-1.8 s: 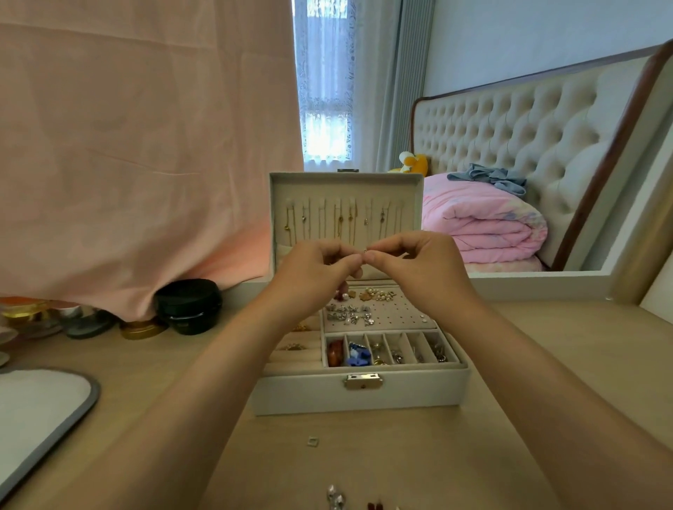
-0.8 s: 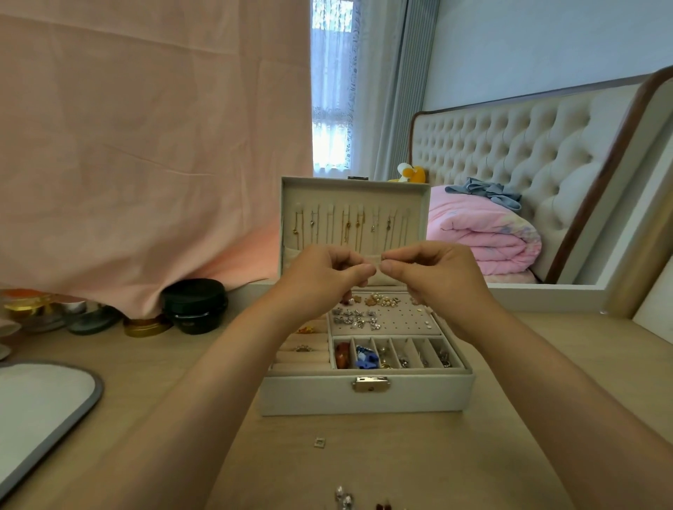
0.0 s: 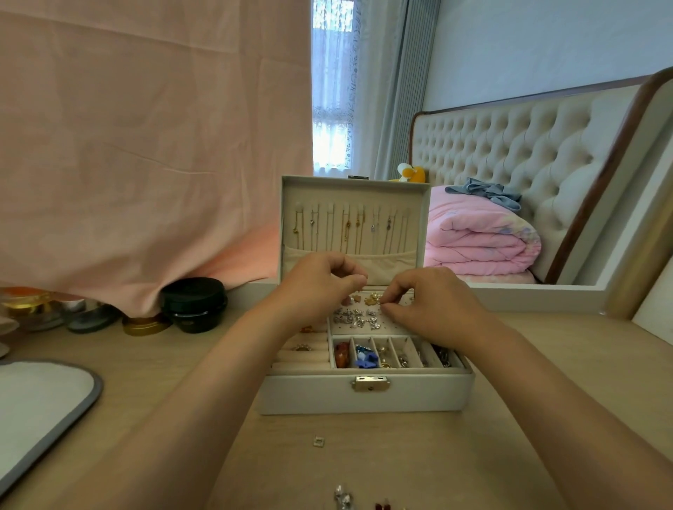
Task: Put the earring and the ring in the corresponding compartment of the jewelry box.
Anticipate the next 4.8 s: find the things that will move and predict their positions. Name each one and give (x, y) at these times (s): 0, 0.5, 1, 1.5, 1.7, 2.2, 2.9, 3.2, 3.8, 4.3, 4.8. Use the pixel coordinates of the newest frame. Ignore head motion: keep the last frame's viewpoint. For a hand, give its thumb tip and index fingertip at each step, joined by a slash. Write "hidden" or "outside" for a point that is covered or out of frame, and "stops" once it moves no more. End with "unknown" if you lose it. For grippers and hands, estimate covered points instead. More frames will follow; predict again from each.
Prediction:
sparkly silver stud earring: hidden hidden (378, 280) (377, 269) (376, 265) (381, 285) (388, 310) hidden hidden hidden hidden
silver pearl earring: (340, 492) (340, 492) (340, 492) (340, 492) (340, 492) (340, 492) (340, 492) (340, 492) (340, 492) (340, 492) (330, 465)
left hand: (365, 275)/(368, 277) (366, 272)/(367, 276) (378, 264)/(382, 270) (381, 261)/(383, 268) (380, 268)/(374, 262) (376, 285)/(389, 283) (378, 305)/(388, 299) (376, 305)/(387, 303) (346, 367)/(359, 368) (327, 502)/(328, 483) (330, 500)/(336, 458)
right hand: (383, 303)/(383, 305) (386, 295)/(374, 297) (379, 282)/(384, 272) (375, 280)/(380, 269) (380, 268)/(378, 259) (393, 295)/(391, 290) (396, 309)/(389, 314) (401, 305)/(386, 311) (366, 378)/(352, 381) (340, 478)/(318, 480) (335, 459)/(327, 463)

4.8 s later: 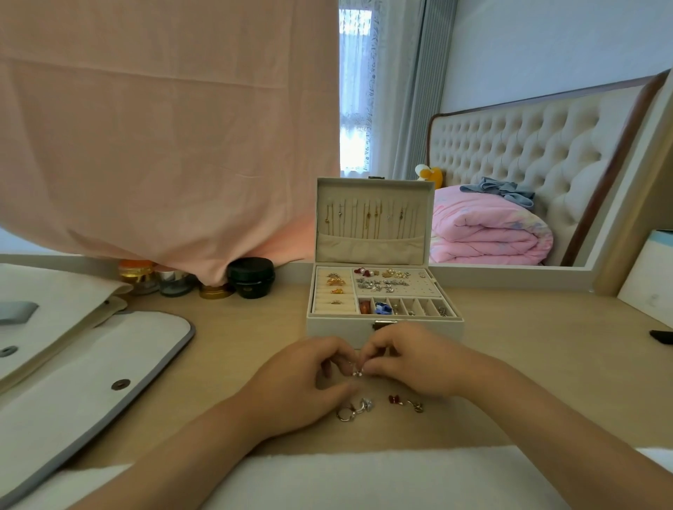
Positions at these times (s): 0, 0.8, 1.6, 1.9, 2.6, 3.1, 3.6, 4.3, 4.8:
silver pearl earring: (357, 373) hidden hidden hidden hidden hidden hidden hidden (388, 259)
left hand: (359, 385)/(362, 362) (341, 349)/(346, 346) (363, 325)/(366, 324) (391, 279)/(390, 277) (394, 226)/(397, 235) (398, 240)/(400, 246) (400, 237)/(394, 243) (400, 231)/(396, 239) (384, 264)/(390, 256)
right hand: (361, 367)/(356, 370) (347, 358)/(336, 350) (364, 323)/(359, 309) (390, 278)/(389, 275) (415, 253)/(413, 251) (415, 266)/(411, 270) (410, 260)/(407, 264) (397, 241)/(391, 235) (387, 260)/(386, 257)

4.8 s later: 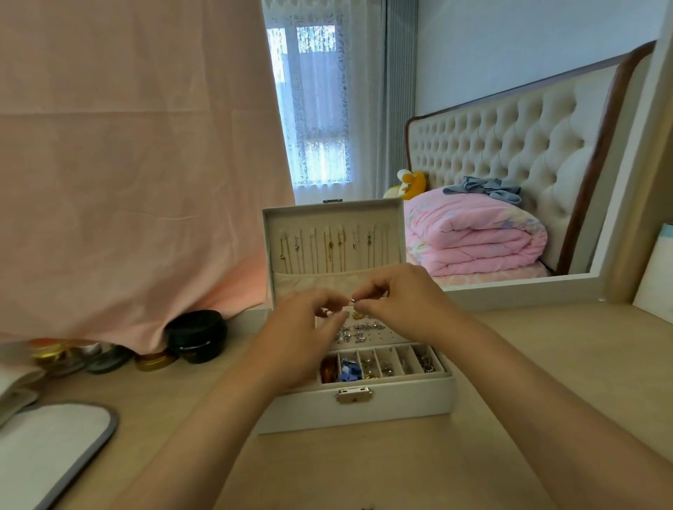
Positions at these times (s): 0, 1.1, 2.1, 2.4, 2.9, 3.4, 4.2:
blue crystal flower earring: outside outside outside outside (296, 463) (269, 424) hidden
gold ring with ornament: outside outside outside outside outside outside (281, 373)
left hand: (347, 311)/(355, 299) (351, 334)/(356, 319) outside outside (296, 476)/(301, 448) (266, 438)/(280, 418) (270, 357)/(276, 345)
right hand: (352, 303)/(350, 300) (379, 314)/(363, 320) outside outside/(327, 506) (295, 468)/(298, 462) outside (286, 366)/(292, 361)

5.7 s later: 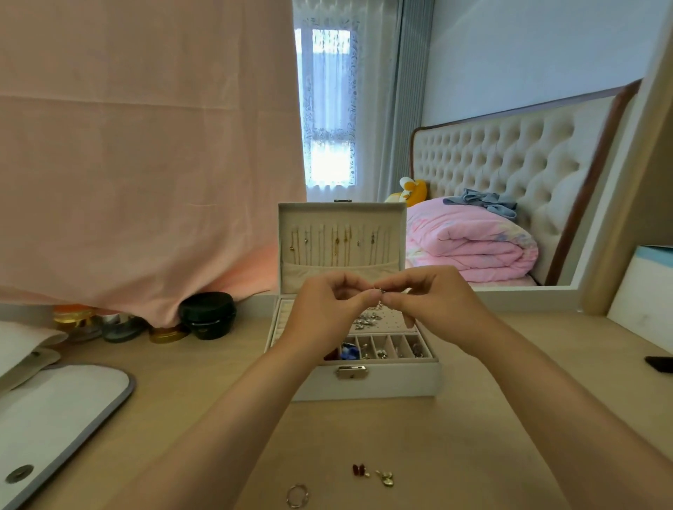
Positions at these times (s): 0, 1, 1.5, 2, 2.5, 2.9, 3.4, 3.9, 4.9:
blue crystal flower earring: (379, 291) (401, 320) (394, 323) (392, 323) (398, 314) (384, 325) hidden hidden hidden
left hand: (379, 292)/(376, 290) (374, 343)/(389, 339) (380, 335)/(394, 341) (392, 344)/(387, 344) (389, 330)/(389, 329) (379, 322)/(377, 330) (369, 343)/(379, 335) (358, 340)/(363, 338) (360, 466)/(353, 456)
right hand: (380, 299)/(374, 288) (402, 318)/(397, 317) (398, 322)/(391, 321) (397, 319)/(390, 318) (399, 313)/(394, 311) (386, 321)/(378, 323) (381, 334)/(372, 338) (376, 340)/(362, 344) (360, 471)/(361, 457)

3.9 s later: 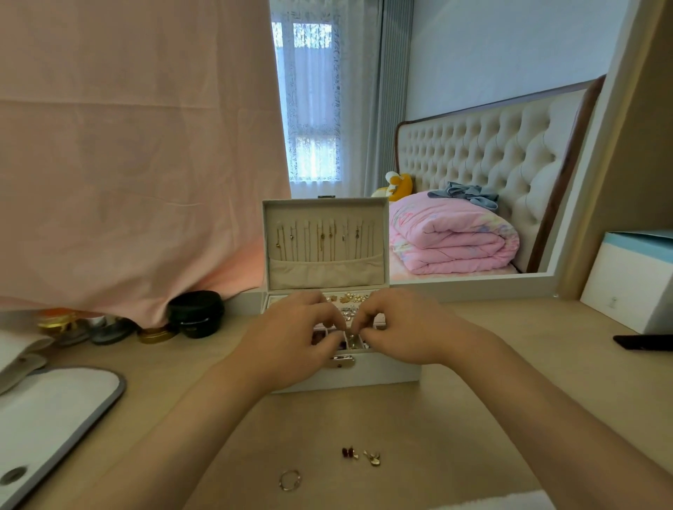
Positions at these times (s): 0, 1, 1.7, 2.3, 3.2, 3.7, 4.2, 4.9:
red stud earring: (345, 452) (346, 448) hidden hidden hidden (359, 268) (374, 305) (370, 313)
gold heart earring: (374, 458) hidden (339, 427) (339, 413) hidden hidden hidden hidden
left hand: (343, 331)/(349, 329) (348, 450)/(342, 441) (330, 415)/(341, 410) (334, 409)/(343, 410) (335, 336)/(344, 338) (358, 269)/(362, 266) (358, 278)/(359, 281) (367, 275)/(367, 284)
right hand: (361, 330)/(348, 335) (348, 455)/(349, 442) (336, 416)/(330, 390) (342, 402)/(340, 395) (341, 337)/(338, 320) (363, 271)/(360, 264) (378, 303)/(375, 305) (369, 289)/(362, 285)

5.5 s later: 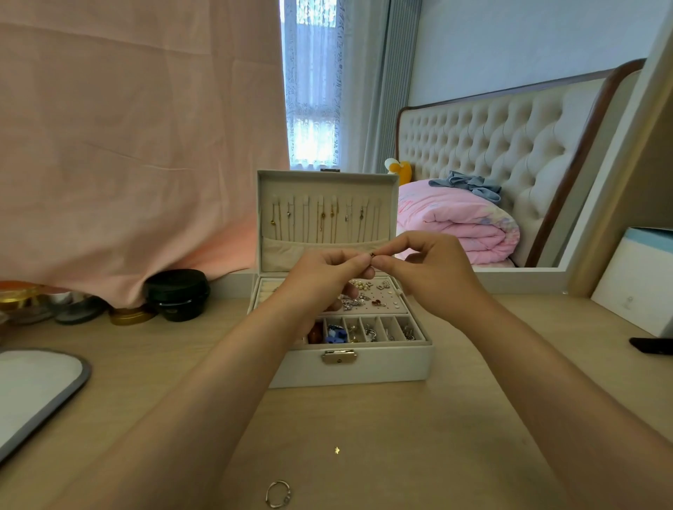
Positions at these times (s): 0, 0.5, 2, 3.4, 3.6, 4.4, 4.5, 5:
red stud earring: (372, 254) (382, 254) (379, 290) (385, 305) (385, 305) (385, 305) (385, 305) hidden
tiny gold stud earring: (338, 450) (338, 450) (338, 450) hidden (337, 447) (327, 399) (329, 382) (384, 283)
left hand: (367, 254)/(376, 260) (371, 260)/(383, 256) (367, 295)/(380, 291) (305, 452)/(305, 441) outside/(300, 473) (298, 385)/(309, 382) (302, 368)/(308, 365) (378, 294)/(378, 287)
right hand: (373, 260)/(377, 256) (380, 261)/(384, 257) (385, 284)/(379, 286) (333, 445)/(318, 430) (337, 456)/(328, 442) (329, 403)/(322, 405) (329, 386)/(324, 386) (391, 284)/(385, 281)

